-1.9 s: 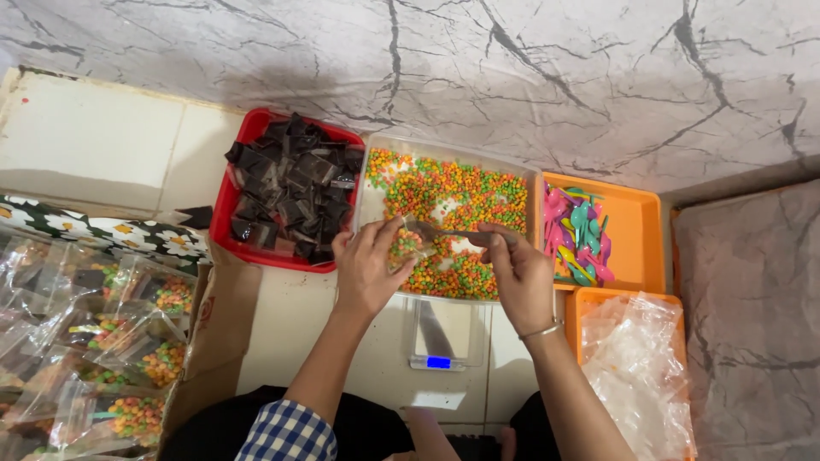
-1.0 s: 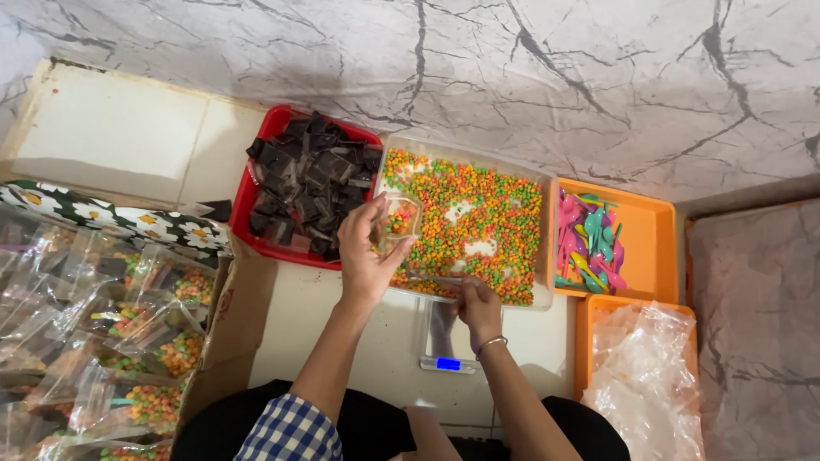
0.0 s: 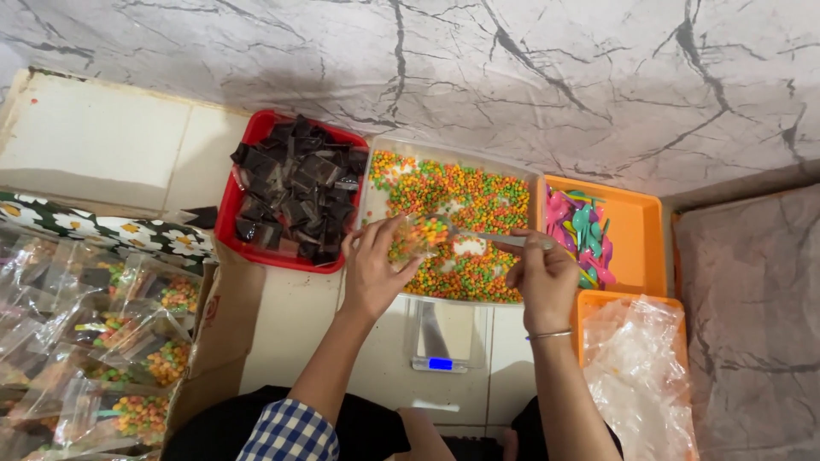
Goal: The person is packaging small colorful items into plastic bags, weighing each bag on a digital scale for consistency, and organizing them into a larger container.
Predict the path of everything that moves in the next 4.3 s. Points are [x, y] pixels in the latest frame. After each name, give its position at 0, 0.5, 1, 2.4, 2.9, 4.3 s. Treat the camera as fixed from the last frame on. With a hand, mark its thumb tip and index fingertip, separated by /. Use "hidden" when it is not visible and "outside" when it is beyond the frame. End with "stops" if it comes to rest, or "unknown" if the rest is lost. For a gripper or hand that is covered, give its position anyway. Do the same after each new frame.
metal spoon: [479, 237] [492, 247] [482, 255] [485, 268] stops
small clear bag of colorful balls: [407, 241] [405, 241] [416, 255] [484, 338] [497, 264] [478, 241]
left hand: [422, 261]/[404, 216] [419, 259]/[396, 219] [432, 270]/[406, 231] [458, 344]/[453, 335] [348, 328]/[349, 313] [344, 317]/[346, 304]
right hand: [537, 243]/[518, 235] [549, 269]/[539, 268] [495, 285]/[509, 278] [510, 332]/[515, 320] [519, 270]/[535, 242] [504, 246]/[504, 229]

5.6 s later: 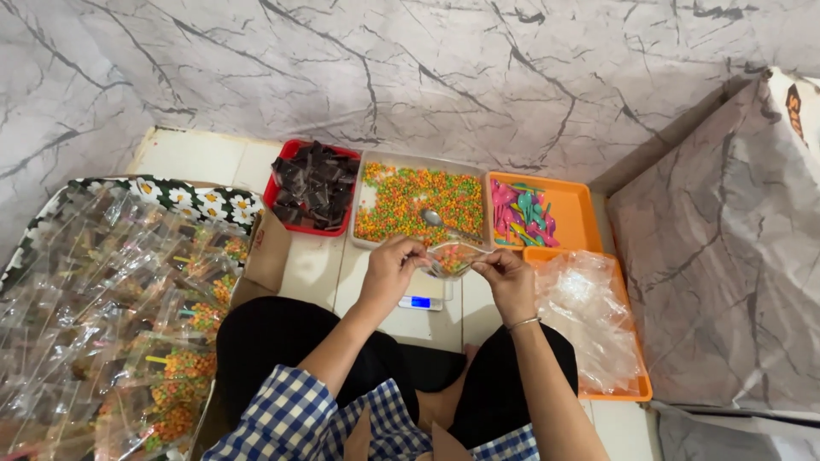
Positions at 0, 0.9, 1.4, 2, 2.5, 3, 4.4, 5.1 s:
small clear bag of colorful balls: [451, 256] [432, 273] [415, 277] stops
left hand: [433, 259]/[426, 259] [421, 271]/[414, 271] [401, 274]/[395, 268] [390, 293]/[384, 296] [358, 283]/[367, 293] [349, 283]/[361, 294] [382, 282]/[374, 280] [391, 287]/[389, 286]
right hand: [470, 267]/[478, 266] [451, 276]/[453, 272] [422, 274]/[423, 270] [492, 290]/[487, 282] [520, 313]/[516, 307] stops

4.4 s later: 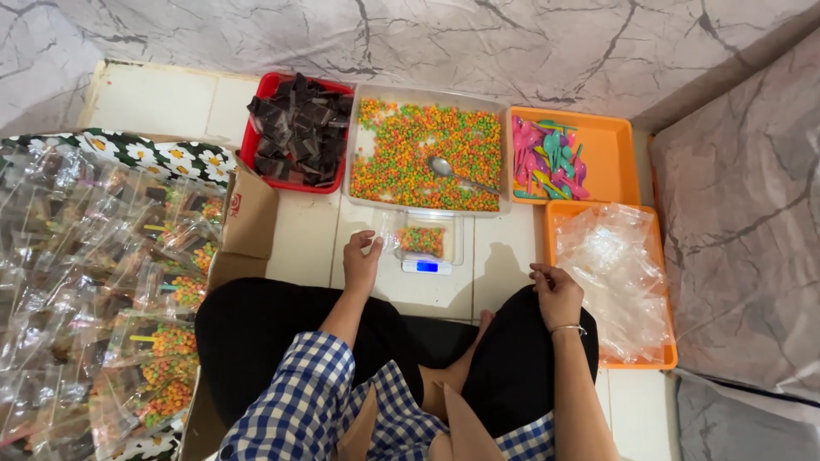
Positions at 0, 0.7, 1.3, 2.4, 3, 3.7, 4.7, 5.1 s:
small clear bag of colorful balls: [415, 241] [417, 237] [407, 237] [299, 209] [280, 202] [298, 207] [450, 297] [555, 375]
small dark chocolate sachet: hidden hidden hidden hidden [346, 170] [334, 162] [450, 274] hidden
left hand: [381, 237]/[372, 233] [391, 243]/[389, 241] [402, 228]/[404, 233] [335, 221]/[308, 203] [319, 205]/[294, 197] [340, 209]/[305, 196] [475, 298]/[452, 232] [551, 373]/[532, 345]
right hand: [537, 277]/[532, 269] [539, 273]/[534, 265] [421, 249]/[422, 231] [364, 207]/[363, 198] [358, 189]/[354, 187] [347, 157]/[348, 146] [471, 299]/[457, 280] [563, 356]/[564, 352]

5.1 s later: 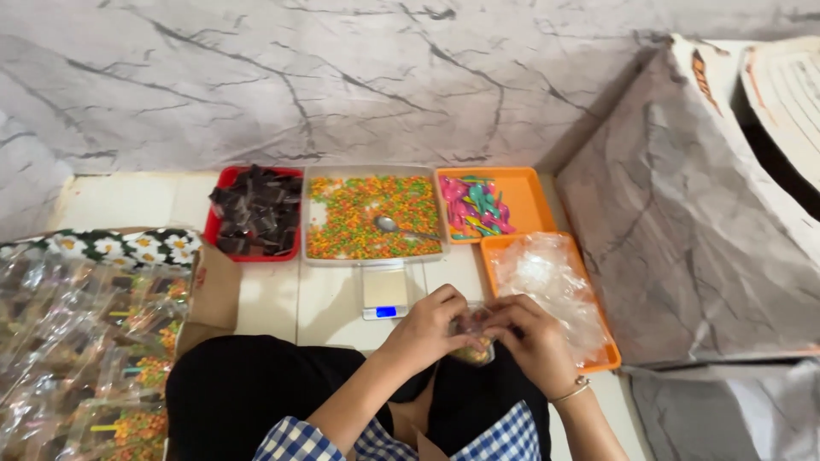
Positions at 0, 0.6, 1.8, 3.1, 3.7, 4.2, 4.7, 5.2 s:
small clear bag of colorful balls: [474, 337] [525, 375] [521, 381] [242, 401] [243, 434] [247, 429] [251, 424] outside
left hand: [482, 348]/[464, 330] [533, 365]/[526, 345] [532, 359]/[529, 359] [234, 395]/[234, 383] [227, 411]/[227, 409] [244, 407]/[241, 407] [247, 405]/[246, 401] outside
right hand: [491, 334]/[490, 329] [544, 367]/[545, 354] [534, 366]/[535, 360] [401, 362]/[391, 348] [259, 402]/[248, 399] [259, 397]/[251, 396] [260, 393]/[254, 392] [291, 415]/[274, 404]

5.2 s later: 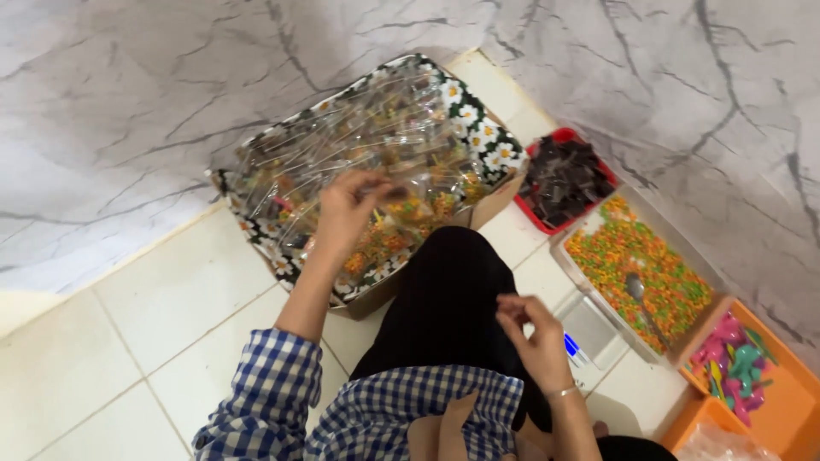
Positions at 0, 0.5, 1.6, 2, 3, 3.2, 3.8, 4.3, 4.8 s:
small clear bag of colorful balls: [401, 202] [361, 252] hidden hidden hidden hidden hidden hidden hidden
large translucent plastic bucket: hidden hidden outside outside outside outside [738, 277] [701, 238] [696, 209]
left hand: [390, 191]/[388, 186] [347, 245]/[345, 239] [530, 312]/[530, 307] [518, 288]/[521, 290] [532, 337]/[539, 334] [564, 384]/[571, 381] [598, 209]/[575, 211] [594, 163]/[585, 181] [601, 132]/[584, 153]
right hand: [499, 319]/[499, 301] [492, 368]/[487, 357] outside outside outside outside [721, 308]/[761, 308] [726, 282]/[758, 276] [721, 265]/[753, 259]

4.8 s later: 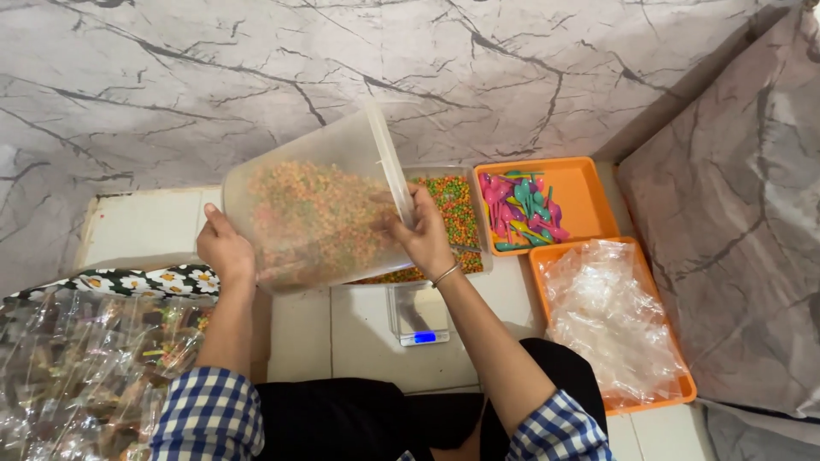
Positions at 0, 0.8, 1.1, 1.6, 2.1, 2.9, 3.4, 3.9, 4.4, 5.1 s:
metal spoon: [461, 248] [443, 245] [444, 248] [453, 253] [486, 249] [481, 257] stops
large translucent plastic bucket: [318, 205] [327, 215] [324, 214] [325, 215] [324, 214] [323, 214] [333, 211] [392, 208] [401, 199] [385, 182]
left hand: [210, 208]/[235, 222] [217, 212]/[240, 228] [214, 215]/[236, 230] [213, 217]/[236, 235] [211, 218]/[235, 236] [212, 217]/[238, 234] [228, 205]/[250, 221] [301, 181]/[310, 205] [314, 166]/[318, 188] [304, 141]/[306, 166]
right hand: [383, 217]/[392, 188] [459, 236]/[462, 237] [466, 265]/[464, 253] [463, 267]/[464, 264] [495, 273]/[492, 275] [482, 276]/[494, 270] [413, 269]/[413, 258] [456, 261]/[458, 255] [460, 252]/[463, 247] [445, 244]/[447, 236]

